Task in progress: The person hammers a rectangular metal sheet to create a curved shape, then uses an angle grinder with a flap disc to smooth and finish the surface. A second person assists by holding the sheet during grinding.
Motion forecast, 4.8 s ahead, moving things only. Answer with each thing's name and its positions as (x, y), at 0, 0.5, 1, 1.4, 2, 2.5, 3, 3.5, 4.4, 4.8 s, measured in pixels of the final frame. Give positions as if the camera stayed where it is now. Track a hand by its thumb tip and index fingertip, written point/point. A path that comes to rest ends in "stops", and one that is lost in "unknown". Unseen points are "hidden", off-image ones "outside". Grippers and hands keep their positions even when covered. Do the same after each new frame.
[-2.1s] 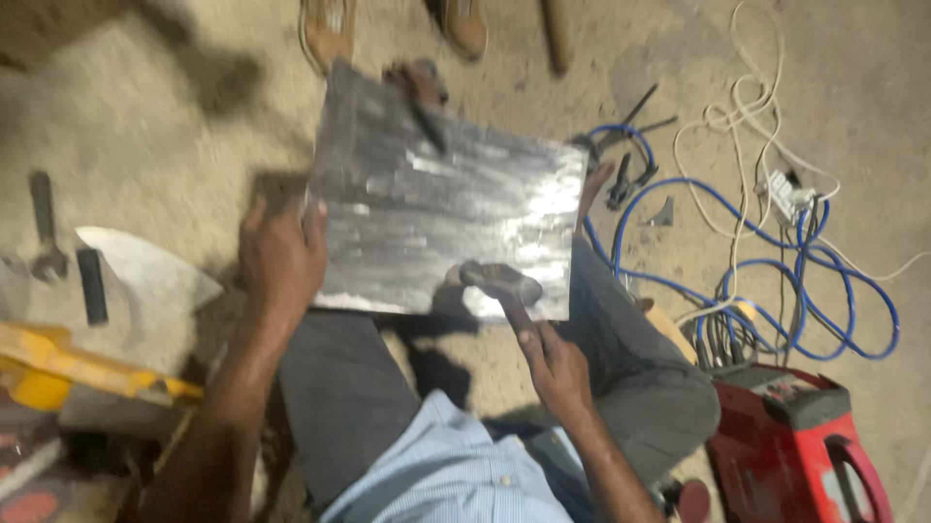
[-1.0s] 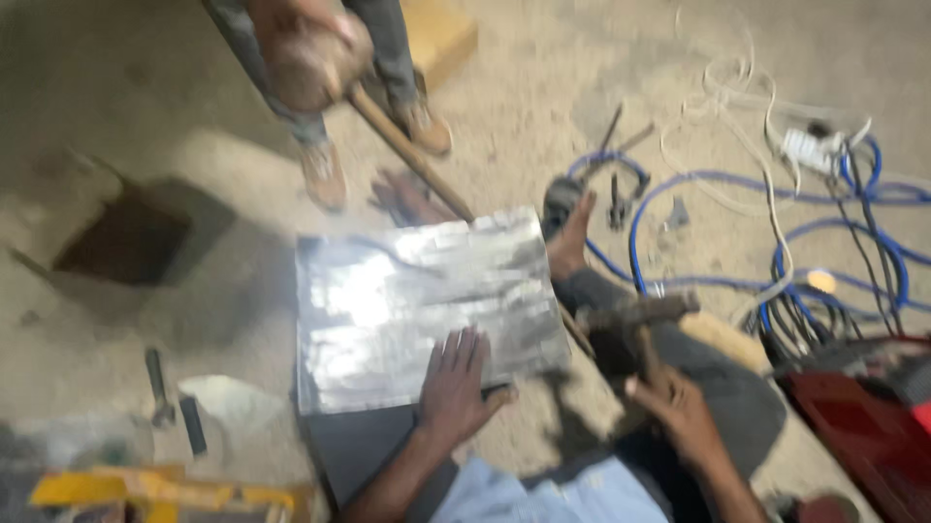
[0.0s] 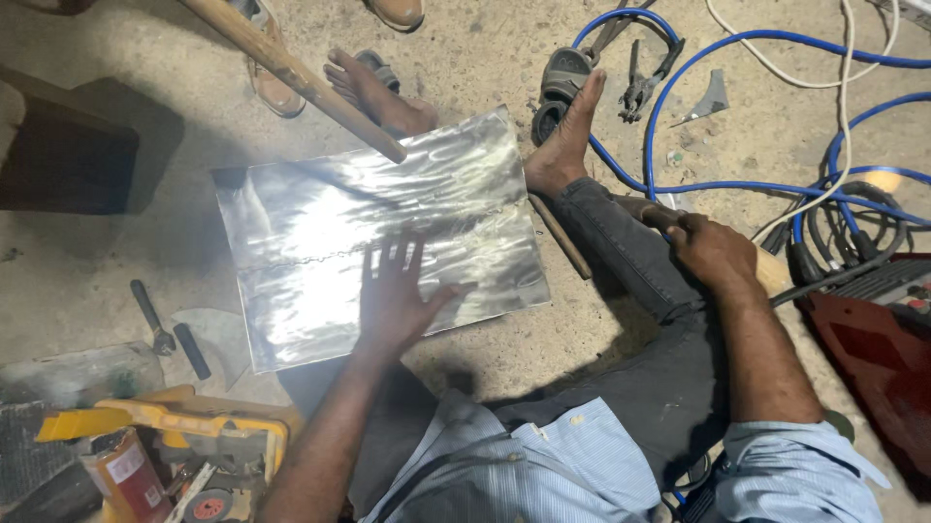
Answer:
rectangular metal sheet: (381, 244) (384, 230) (398, 227) (389, 231) (399, 233) (426, 229) (417, 232) (404, 222) (401, 216) (404, 214)
small metal hammer: (662, 221) (660, 207) (659, 214) (658, 215) (667, 221) (693, 207) hidden hidden hidden (628, 196)
wooden mallet: outside outside outside outside outside outside outside (121, 44) (620, 209) (578, 263)
left hand: (463, 288)/(417, 230) (562, 293)/(520, 216) (396, 203)/(335, 172) (496, 216)/(437, 167) (383, 253)/(322, 211) (506, 316)/(467, 244) (483, 371)/(467, 289) (462, 353)/(433, 287) (343, 273)/(293, 237) (296, 231)/(296, 230)
right hand: (671, 232)/(684, 224) (648, 226)/(674, 224) (649, 235)/(675, 229) (649, 235)/(673, 227) (656, 243)/(680, 236) (694, 188)/(709, 181) (424, 60)/outside (362, 95)/(391, 105) (677, 292)/(658, 306) (615, 330)/(621, 339)

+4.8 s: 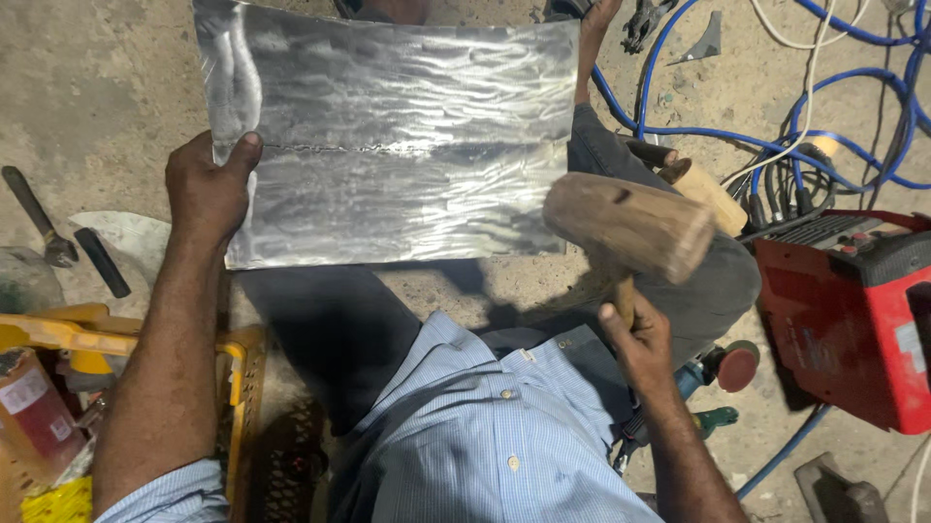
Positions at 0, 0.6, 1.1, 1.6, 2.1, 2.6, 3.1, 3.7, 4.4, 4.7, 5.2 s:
rectangular metal sheet: (396, 145) (376, 96) (362, 96) (375, 100) (385, 108) (400, 106) (397, 95) (414, 97) (439, 92) (405, 91) (413, 99)
wooden mallet: (628, 237) (474, 206) (488, 203) (562, 173) (652, 284) (478, 192) (647, 103) (469, 186) (502, 212) (706, 243) (422, 175)
left hand: (257, 140)/(252, 139) (244, 129)/(246, 129) (246, 127)/(249, 128) (257, 131)/(242, 132) (268, 133)/(259, 131) (287, 142)/(277, 142) (282, 139)/(279, 149) (298, 148)/(296, 150) (318, 143)/(317, 142) (299, 136)/(302, 142) (294, 140)/(294, 150)
right hand: (610, 305)/(610, 314) (532, 284)/(533, 296) (555, 282)/(564, 277) (587, 279)/(580, 254) (590, 286)/(596, 256) (544, 259)/(568, 256) (610, 259)/(601, 260) (547, 264)/(569, 250) (567, 263)/(579, 245) (601, 261)/(602, 235) (537, 245)/(557, 240)

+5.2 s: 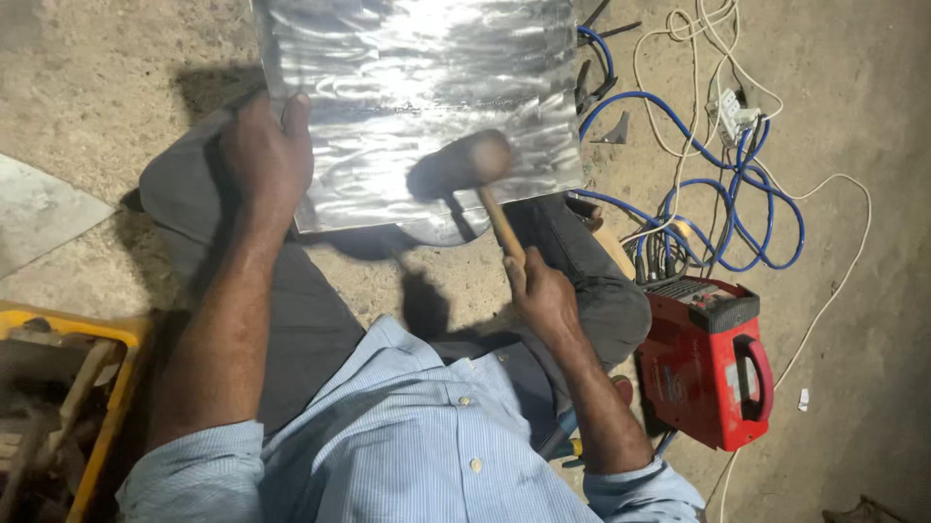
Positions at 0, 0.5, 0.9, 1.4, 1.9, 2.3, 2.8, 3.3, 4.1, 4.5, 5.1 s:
rectangular metal sheet: (425, 105) (407, 128) (400, 124) (371, 97) (349, 100) (327, 85) (297, 86) (307, 99) (297, 80) (284, 79) (331, 97)
wooden mallet: (471, 171) (567, 149) (620, 142) (732, 257) (536, 222) (521, 214) (534, 181) (802, 132) (786, 127) (664, 175) (491, 208)
left hand: (298, 109)/(287, 119) (277, 98)/(257, 92) (272, 87)/(252, 89) (222, 59)/(204, 74) (184, 33)/(151, 27) (159, 3)/outside outside (152, 7)/(115, 10) outside/(100, 7) outside (152, 60)/(132, 68)
right hand: (518, 257)/(530, 257) (547, 256)/(542, 257) (566, 255)/(556, 250) (580, 274)/(569, 271) (531, 269)/(533, 271) (541, 271)/(547, 261) (553, 271)/(555, 264) (641, 256)/(616, 262) (617, 230)/(606, 228) (590, 248)/(590, 236) (546, 301)/(561, 300)

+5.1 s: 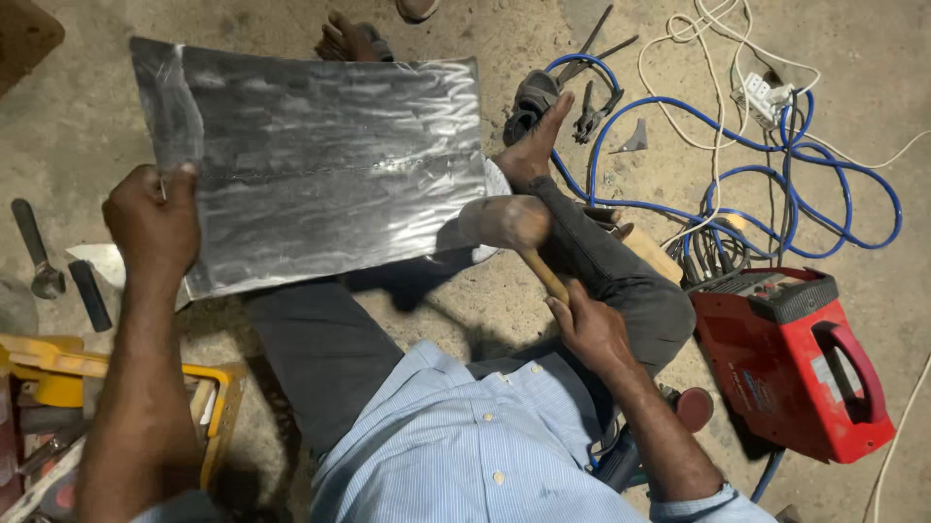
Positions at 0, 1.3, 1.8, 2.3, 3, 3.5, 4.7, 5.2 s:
rectangular metal sheet: (323, 169) (485, 229) (541, 266) (484, 292) (462, 287) (467, 279) (465, 251) (443, 233)
wooden mallet: (509, 232) (623, 238) stops
left hand: (186, 175)/(175, 184) (462, 297)/(469, 260) (438, 294)/(454, 301) (425, 318)/(391, 277) (498, 202)/(464, 170) (509, 358)/(495, 290) (390, 197)/(378, 188) (486, 249)/(464, 203)
right hand: (550, 304)/(567, 301) (575, 319)/(568, 315) (640, 300)/(620, 289) (568, 284)/(546, 281) (554, 282)/(532, 274) (556, 287)/(534, 275) (494, 312)/(483, 313) (478, 312)/(469, 318)

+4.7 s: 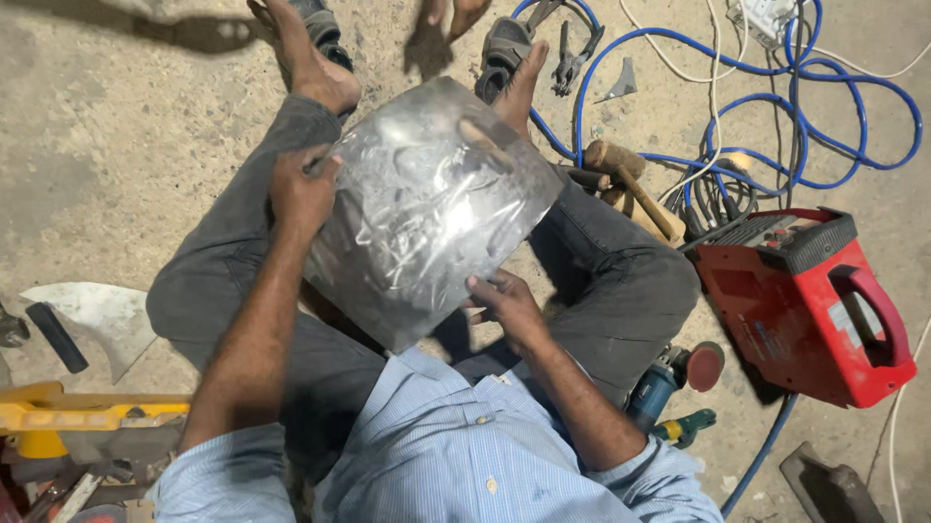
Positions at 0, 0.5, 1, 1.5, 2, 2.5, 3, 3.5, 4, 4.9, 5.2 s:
rectangular metal sheet: (433, 211) (407, 187) (409, 179) (391, 184) (400, 188) (433, 189) (533, 193) (470, 204) (515, 185) (399, 199) (399, 199)
blue angle grinder: (655, 392) (655, 392) (655, 392) (655, 392) (655, 392) (655, 392) (694, 382) (664, 387) (696, 407) (551, 363) (558, 379)
reddish sanding disc: (703, 369) (703, 369) (703, 369) (703, 369) (703, 369) (703, 369) (724, 356) (697, 354) (751, 389) (521, 317) (532, 323)
left hand: (339, 157)/(324, 146) (455, 208)/(424, 154) (391, 258)/(349, 211) (326, 224)/(278, 210) (320, 228)/(281, 211) (384, 233)/(343, 199) (570, 276)/(539, 217) (453, 255)/(422, 225) (501, 286)/(473, 241) (508, 300)/(518, 288) (509, 297)/(520, 290)
right hand: (470, 279)/(461, 278) (454, 279)/(448, 283) (448, 293)/(442, 308) (443, 263)/(450, 222) (361, 307)/(360, 235) (564, 238)/(575, 212) (769, 363)/(772, 357) (675, 390)/(686, 395) (699, 410)/(692, 406) (560, 393)/(596, 341) (559, 374)/(559, 356)

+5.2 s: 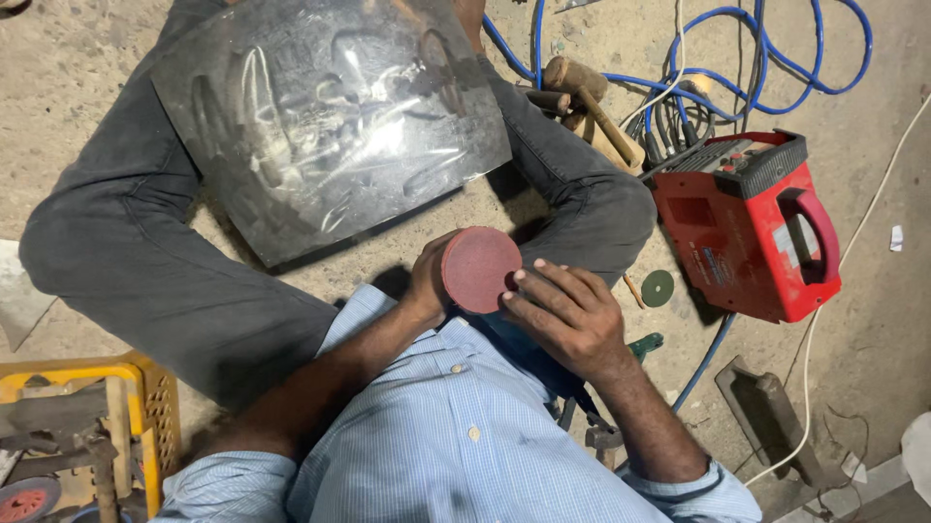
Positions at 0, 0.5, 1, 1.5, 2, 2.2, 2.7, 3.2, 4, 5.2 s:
blue angle grinder: (509, 323) (511, 322) (503, 319) (489, 319) (479, 318) (472, 318) (471, 315) (467, 315) (498, 317) (577, 291)
reddish sanding disc: (482, 269) (485, 260) (507, 207) (471, 257) (466, 260) (460, 261) (462, 258) (471, 261) (451, 263) (524, 250)
left hand: (457, 240)/(468, 233) (459, 235)/(470, 231) (453, 238)/(473, 240) (452, 239)/(473, 242) (451, 241)/(470, 243) (448, 244)/(468, 244) (450, 246)/(466, 246) (467, 249)/(475, 243) (441, 240)/(452, 236) (571, 273)/(572, 191)
right hand: (511, 316)/(511, 297) (522, 274)/(529, 270) (533, 227)/(548, 225) (483, 288)/(492, 286) (474, 298)/(480, 292) (471, 308)/(476, 294) (470, 302)/(472, 293) (451, 314)/(457, 266) (523, 356)/(574, 304) (519, 311)/(553, 247)

